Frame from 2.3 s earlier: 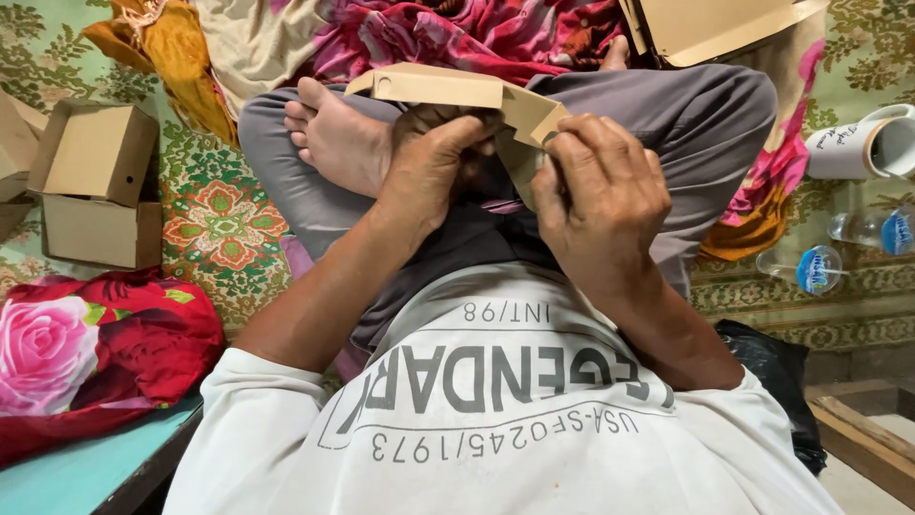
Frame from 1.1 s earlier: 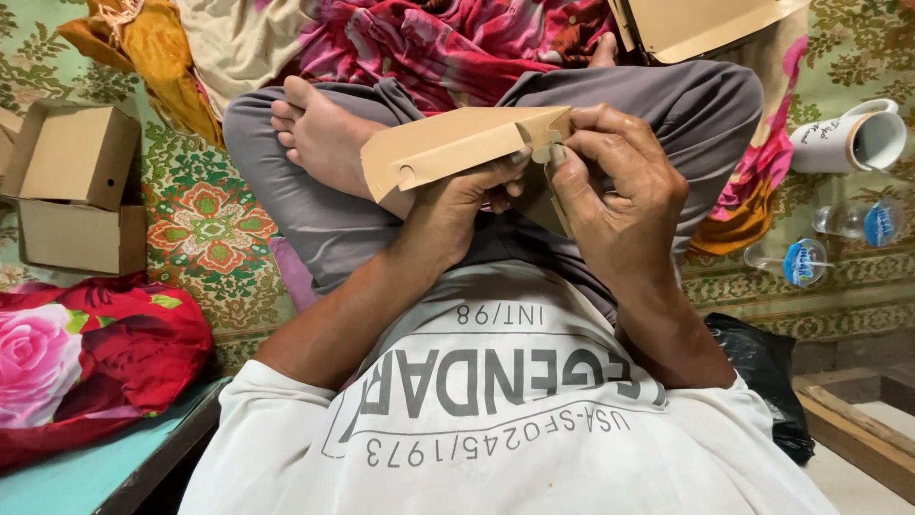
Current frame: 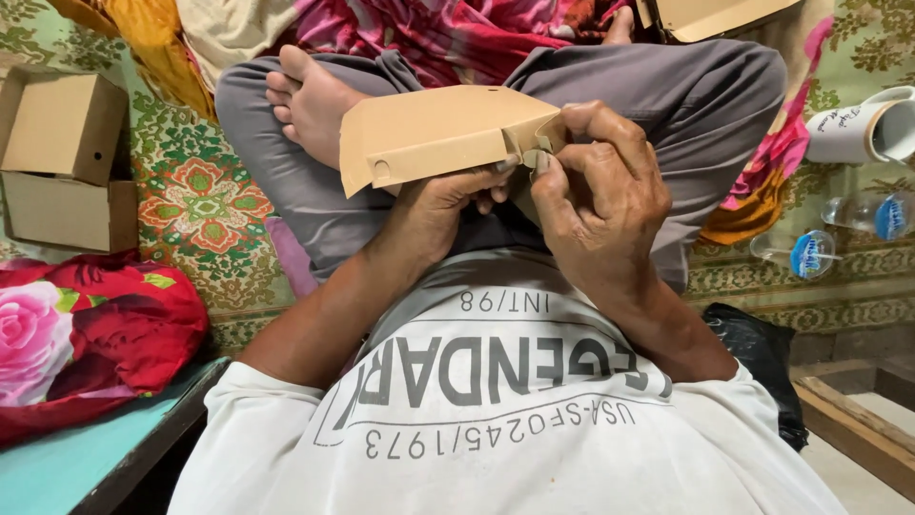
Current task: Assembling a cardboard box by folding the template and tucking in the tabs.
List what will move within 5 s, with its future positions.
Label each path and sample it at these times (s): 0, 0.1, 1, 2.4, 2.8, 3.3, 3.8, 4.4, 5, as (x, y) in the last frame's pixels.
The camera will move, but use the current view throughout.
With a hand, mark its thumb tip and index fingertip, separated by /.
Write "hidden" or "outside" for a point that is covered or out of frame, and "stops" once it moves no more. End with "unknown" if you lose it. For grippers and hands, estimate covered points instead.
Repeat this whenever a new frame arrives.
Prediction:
left hand: (510, 169)/(511, 166) (513, 167)/(512, 167) (509, 177)/(515, 166) (515, 162)/(512, 137) (516, 154)/(506, 124) (506, 151)/(502, 135) (531, 143)/(523, 150) (538, 163)/(525, 135) (455, 180)/(439, 124)
right hand: (561, 163)/(558, 166) (564, 162)/(558, 163) (549, 153)/(573, 104) (531, 146)/(548, 123) (537, 137)/(546, 119) (529, 143)/(535, 125) (528, 140)/(529, 126) (535, 142)/(533, 129) (594, 78)/(568, 74)

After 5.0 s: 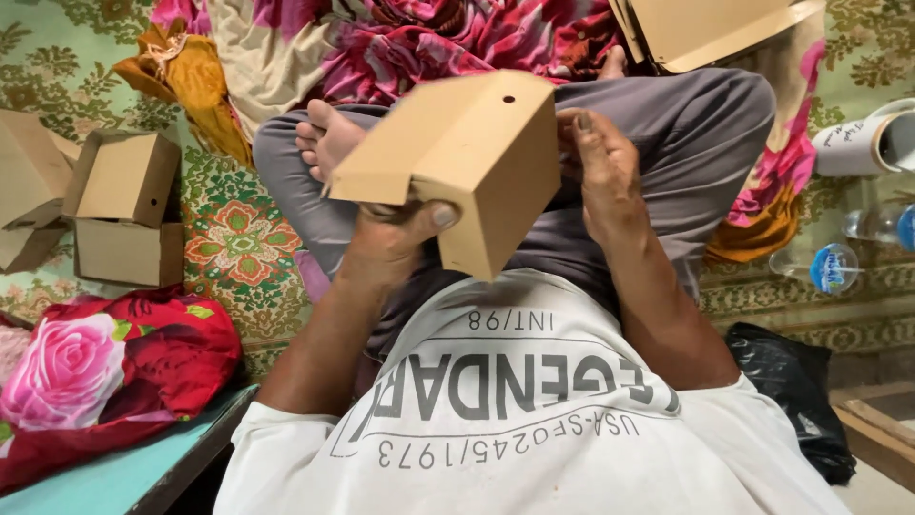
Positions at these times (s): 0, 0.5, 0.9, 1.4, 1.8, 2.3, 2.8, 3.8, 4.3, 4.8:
brown cardboard box template: (465, 160) (473, 195) (494, 186) (505, 158) (492, 165) (487, 169) (488, 172) (459, 166) (485, 137) (467, 156)
left hand: (457, 210)/(441, 162) (386, 230)/(393, 198) (425, 191)/(431, 171) (428, 173)/(415, 147) (459, 185)/(433, 147) (451, 184)/(423, 143) (454, 198)/(438, 165) (355, 176)/(335, 149) (430, 195)/(419, 165) (469, 222)/(466, 209)
right hand: (581, 114)/(558, 112) (566, 172)/(543, 156) (553, 195)/(550, 195) (510, 164)/(500, 170) (502, 175)/(492, 169) (492, 212)/(481, 179) (489, 205)/(479, 172) (545, 171)/(540, 187) (552, 151)/(547, 164) (553, 142)/(553, 153)

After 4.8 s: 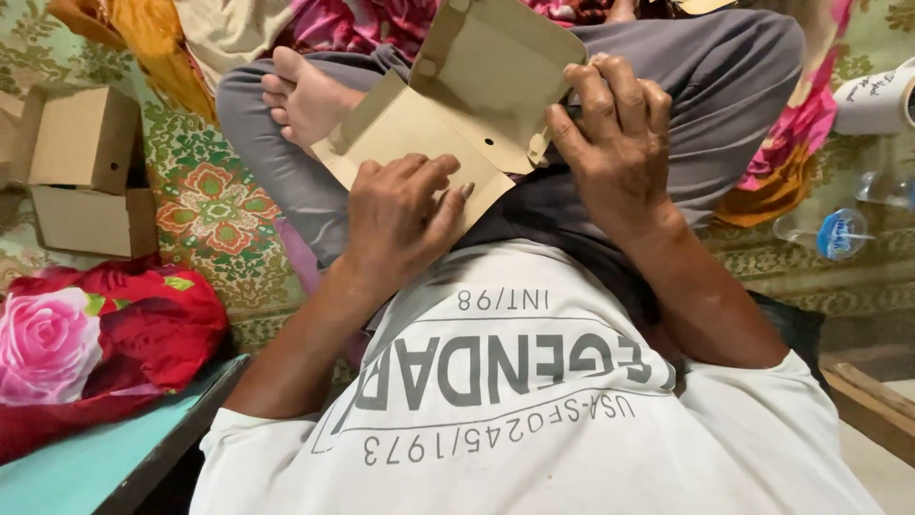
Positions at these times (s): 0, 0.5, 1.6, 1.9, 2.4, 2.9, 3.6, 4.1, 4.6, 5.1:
brown cardboard box template: (457, 112) (414, 124) (415, 115) (417, 114) (411, 123) (412, 119) (416, 126) (412, 99) (439, 87) (447, 99)
left hand: (461, 188)/(457, 172) (500, 97)/(514, 82) (545, 143)/(539, 114) (543, 147)/(537, 120) (519, 135)/(523, 118) (491, 109)/(503, 99) (505, 195)/(479, 175) (467, 137)/(479, 139) (473, 119)/(491, 128) (484, 130)/(501, 120)
right hand: (557, 94)/(556, 107) (511, 117)/(510, 106) (568, 129)/(565, 102) (546, 120)/(553, 98) (552, 119)/(553, 98) (557, 126)/(553, 100) (551, 118)/(550, 98) (567, 109)/(549, 101) (517, 157)/(505, 157) (514, 146)/(507, 145)

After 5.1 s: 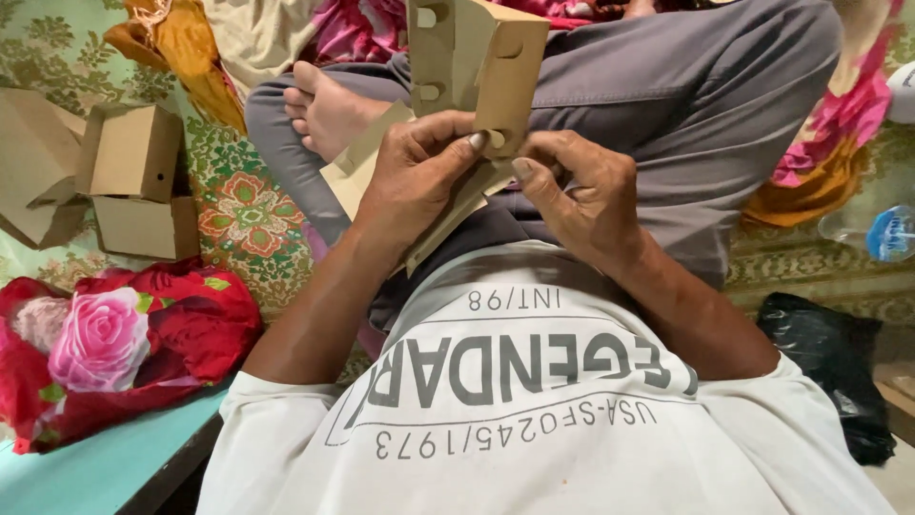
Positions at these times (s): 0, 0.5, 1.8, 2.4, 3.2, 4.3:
brown cardboard box template: (450, 107) (449, 130) (461, 120) (461, 126) (458, 126) (454, 128)
left hand: (488, 136)/(504, 125) (498, 156)/(511, 142) (492, 152)/(503, 151) (504, 158)/(505, 169) (510, 157)/(505, 156) (506, 174)/(496, 191)
right hand: (517, 151)/(511, 150) (531, 170)/(539, 158) (552, 156)/(549, 159) (546, 153)/(546, 157) (531, 159)/(532, 149) (558, 150)/(566, 121)

